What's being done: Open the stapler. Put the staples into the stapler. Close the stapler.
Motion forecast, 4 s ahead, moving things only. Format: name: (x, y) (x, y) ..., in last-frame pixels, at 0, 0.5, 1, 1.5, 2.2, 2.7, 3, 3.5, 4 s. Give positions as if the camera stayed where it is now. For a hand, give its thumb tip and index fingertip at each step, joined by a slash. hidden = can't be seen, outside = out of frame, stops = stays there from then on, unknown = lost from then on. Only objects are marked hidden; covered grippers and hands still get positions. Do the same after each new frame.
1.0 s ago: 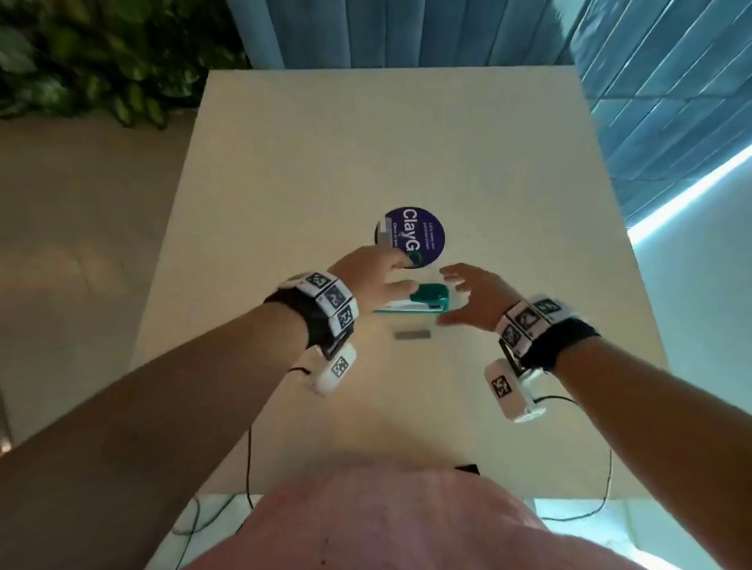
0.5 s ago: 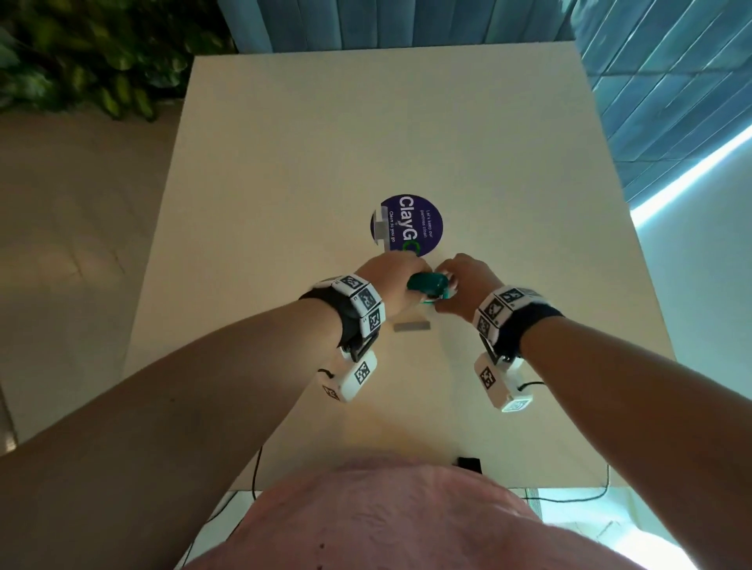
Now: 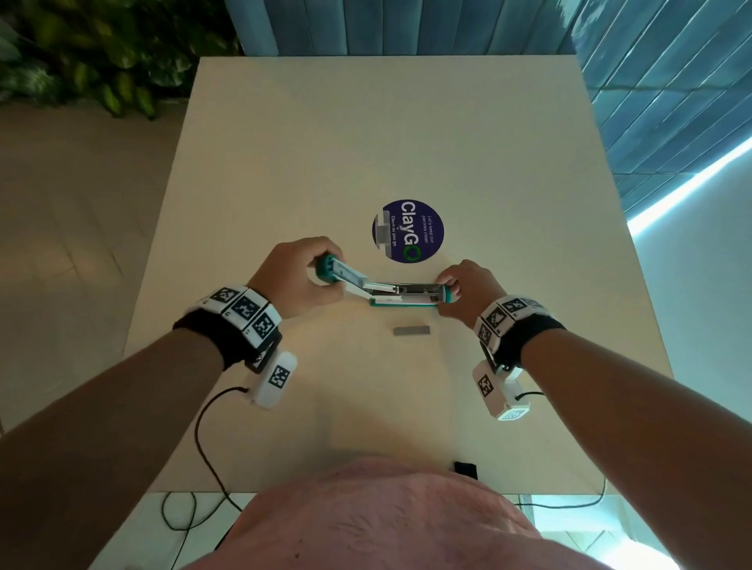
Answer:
teal stapler: (394, 289) (382, 292) (378, 293) (377, 292) (375, 292) (377, 293) (378, 292) (409, 286) (430, 289)
silver strip of staples: (411, 330) (411, 330) (419, 307) (428, 282) (424, 289) (423, 291) hidden hidden hidden
left hand: (338, 289)/(341, 269) (318, 302)/(322, 290) (310, 308)/(319, 286) (308, 305)/(320, 286) (306, 306)/(320, 286) (308, 306)/(318, 281) (304, 300)/(309, 279) (398, 278)/(405, 254) (431, 294)/(437, 277)
right hand: (437, 310)/(435, 288) (439, 305)/(437, 276) (411, 336)/(398, 326) (425, 288)/(419, 284) (424, 286)/(412, 287) (431, 309)/(426, 272) (435, 309)/(433, 284) (438, 307)/(432, 284) (440, 304)/(433, 287)

